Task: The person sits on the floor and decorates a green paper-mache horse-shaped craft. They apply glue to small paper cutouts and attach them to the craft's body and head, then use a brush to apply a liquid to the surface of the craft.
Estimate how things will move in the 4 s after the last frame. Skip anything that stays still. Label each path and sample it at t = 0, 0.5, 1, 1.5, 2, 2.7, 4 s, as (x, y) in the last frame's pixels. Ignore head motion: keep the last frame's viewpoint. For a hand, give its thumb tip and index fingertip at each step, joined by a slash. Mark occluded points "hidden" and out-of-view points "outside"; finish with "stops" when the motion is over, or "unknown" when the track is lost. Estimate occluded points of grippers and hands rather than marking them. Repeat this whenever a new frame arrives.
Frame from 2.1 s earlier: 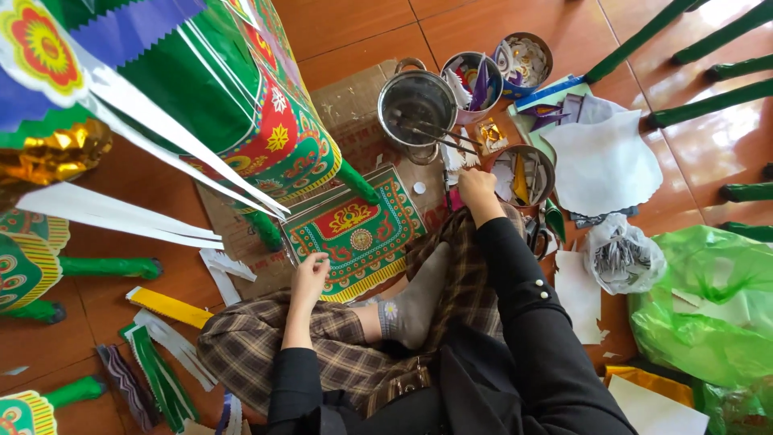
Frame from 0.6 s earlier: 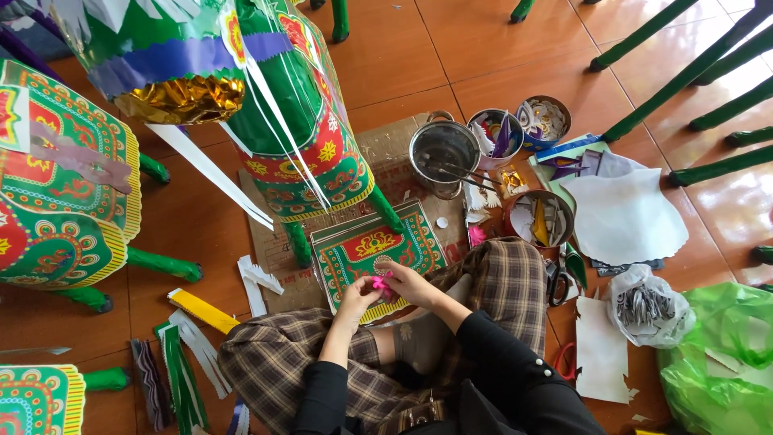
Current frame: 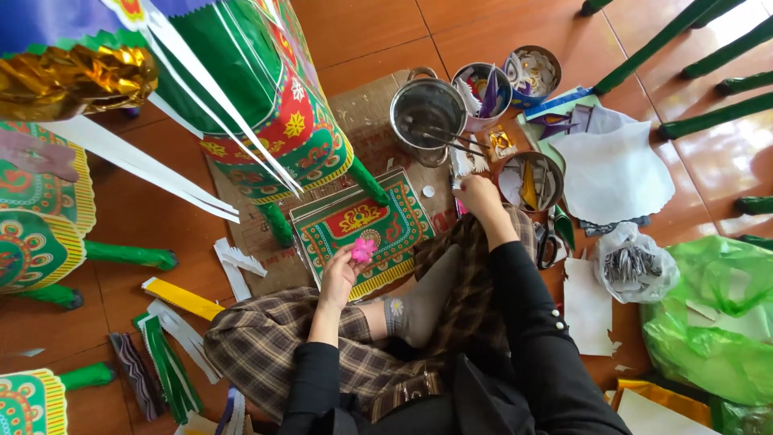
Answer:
pink paper flower: (362, 250) (359, 252) (358, 254) (356, 255) (353, 253) (348, 247) (337, 242)
thin glue stick: (453, 144) (431, 135) (409, 150) (407, 151) (415, 124) (406, 136) (374, 251)
left hand: (351, 251)/(358, 243) (358, 254)/(357, 246) (359, 251)/(360, 244) (352, 252)/(357, 246) (351, 251)/(354, 243) (339, 245)/(342, 235) (326, 243)/(330, 235)
right hand: (453, 193)/(460, 191) (444, 150)/(445, 146) (424, 189)/(424, 173) (418, 174)/(408, 180) (436, 153)/(435, 142) (430, 166)/(429, 158) (411, 274)/(395, 261)

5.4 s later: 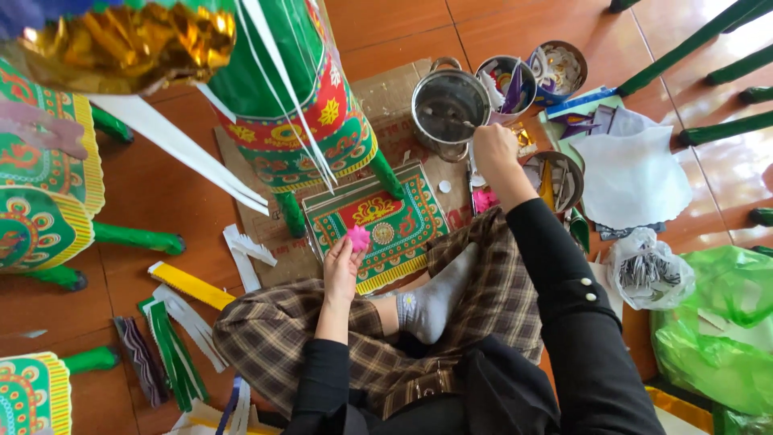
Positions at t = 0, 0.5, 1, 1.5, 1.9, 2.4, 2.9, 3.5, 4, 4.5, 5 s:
pink paper flower: (358, 238) (362, 242) (365, 243) (363, 243) (365, 240) (369, 244) (370, 243) (370, 250) (370, 251) (373, 255) (375, 256)
thin glue stick: (461, 122) (468, 142) stops
left hand: (349, 238)/(353, 228) (354, 241)/(357, 232) (354, 242)/(358, 234) (354, 242)/(357, 233) (349, 236)/(360, 231) (347, 240)/(366, 237) (373, 246)/(375, 238) (377, 248)/(374, 240) (381, 252)/(376, 237) (366, 244)/(369, 243) (375, 249)/(375, 243)
right hand: (484, 140)/(481, 144) (443, 195)/(447, 192) (446, 192)/(447, 192) (455, 184)/(454, 185) (405, 228)/(400, 222) (377, 253)/(379, 247) (379, 245)/(389, 240) (376, 250)/(378, 245) (373, 256)/(375, 225) (378, 254)/(375, 251) (378, 257)/(380, 224)

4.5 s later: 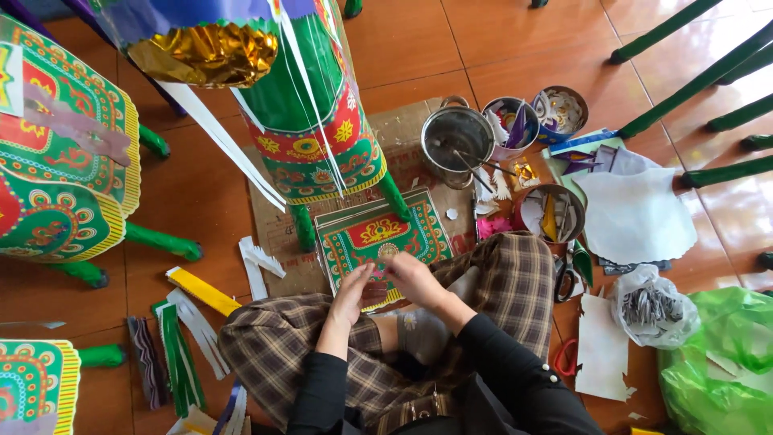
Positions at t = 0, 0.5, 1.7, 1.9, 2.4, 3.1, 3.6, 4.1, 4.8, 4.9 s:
pink paper flower: (378, 273) (380, 275) (375, 263) (373, 265) (362, 249) (359, 244) (363, 247) (368, 248) (375, 250) (361, 254)
thin glue stick: (473, 172) (473, 172) (441, 147) (438, 146) (440, 169) (394, 266) (401, 259) (463, 155) (454, 176) (449, 174)
left hand: (372, 263)/(375, 263) (381, 268)/(381, 263) (371, 262)/(372, 257) (371, 263)/(372, 258) (346, 248)/(356, 245) (331, 248)/(354, 239) (334, 247)/(357, 240) (359, 248)/(360, 240) (362, 249)/(366, 239) (348, 253)/(350, 243)
right hand: (382, 271)/(379, 268) (382, 275)/(386, 244) (463, 177)/(456, 167) (458, 177)/(453, 168) (461, 211)/(459, 199) (440, 285)/(429, 276) (443, 279)/(431, 269) (489, 188)/(479, 170) (469, 178)/(466, 169) (471, 175)/(469, 173)

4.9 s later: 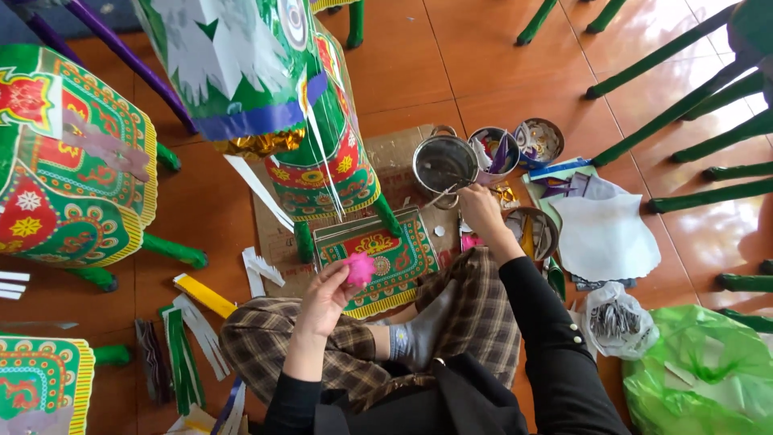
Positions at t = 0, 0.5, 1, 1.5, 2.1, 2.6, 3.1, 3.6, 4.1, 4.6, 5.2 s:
pink paper flower: (359, 269) (353, 264) (360, 258) (362, 247) (340, 253) (324, 213) (291, 216) outside outside outside outside
thin glue stick: (440, 196) (437, 180) (449, 185) (455, 198) stops
left hand: (347, 268)/(350, 260) (342, 267)/(347, 258) (348, 260)/(353, 252) (344, 246)/(359, 235) (315, 278)/(337, 236) (322, 248)/(306, 214) (292, 231)/(282, 230) outside outside outside outside
right hand: (459, 198)/(458, 196) (414, 201)/(411, 195) (439, 187)/(453, 173) (394, 247)/(382, 233) (356, 254)/(344, 246) (329, 222)/(332, 226) (305, 217)/(299, 197) outside outside outside outside

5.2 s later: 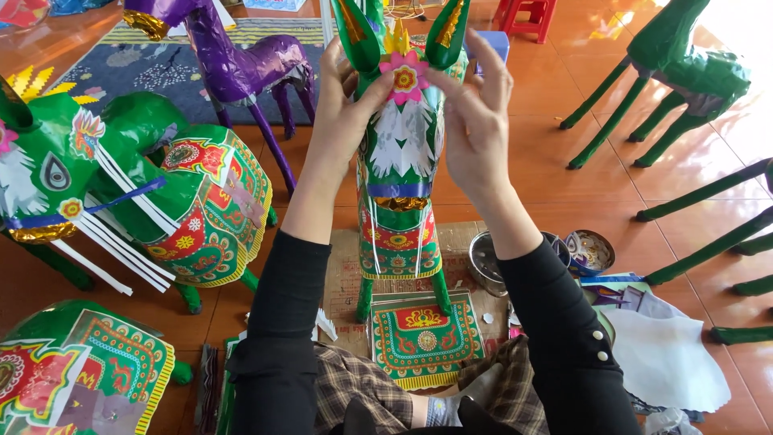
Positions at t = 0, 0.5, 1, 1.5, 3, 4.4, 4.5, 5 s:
decorated green paper horse: (399, 208) (399, 208) (399, 208) (399, 208) (415, 202) (300, 123) stops
left hand: (389, 75)/(340, 35) (366, 98)/(333, 55) (371, 107)/(342, 60) (342, 212)/(323, 198) (376, 286)/(371, 280) (315, 332)/(314, 331) stops
right hand: (451, 88)/(422, 74) (447, 96)/(410, 102) (523, 211)/(514, 205) (461, 287)/(457, 279) (434, 294)/(434, 283) (333, 203)/(337, 201) (334, 202)/(339, 202) (330, 198)/(333, 195)

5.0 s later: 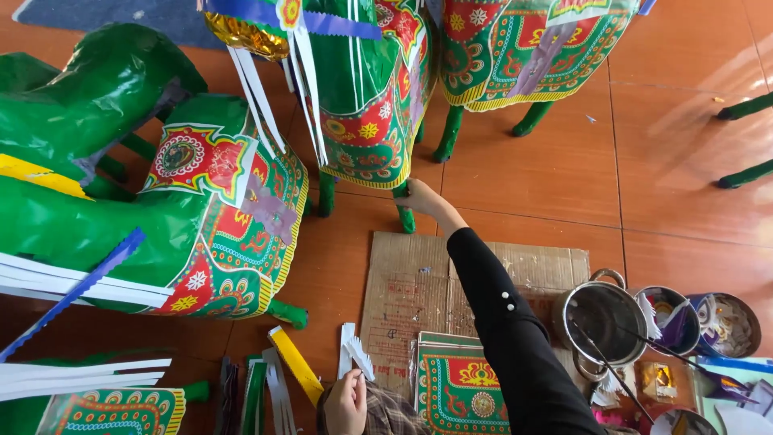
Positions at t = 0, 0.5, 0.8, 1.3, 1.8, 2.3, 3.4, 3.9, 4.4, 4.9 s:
decorated green paper horse: (368, 91) (364, 91) (367, 88) (344, 126) stops
plain green paper horse: (749, 174) (749, 174) (749, 174) (749, 174) (749, 174) (749, 174) outside outside (512, 206) (476, 240)
left hand: (361, 376)/(360, 372) (360, 376)/(361, 377) (360, 373)/(362, 375) (367, 374)/(366, 377) (465, 415)/(467, 402) outside/(495, 404) outside/(496, 399) outside/(502, 404) (402, 415)/(398, 397) (435, 400)/(409, 370)
right hand: (394, 202)/(398, 197) (392, 200)/(393, 190) (389, 201)/(404, 179) (438, 399)/(448, 415) outside outside outside outside (448, 417)/(470, 388) (419, 415)/(442, 383)

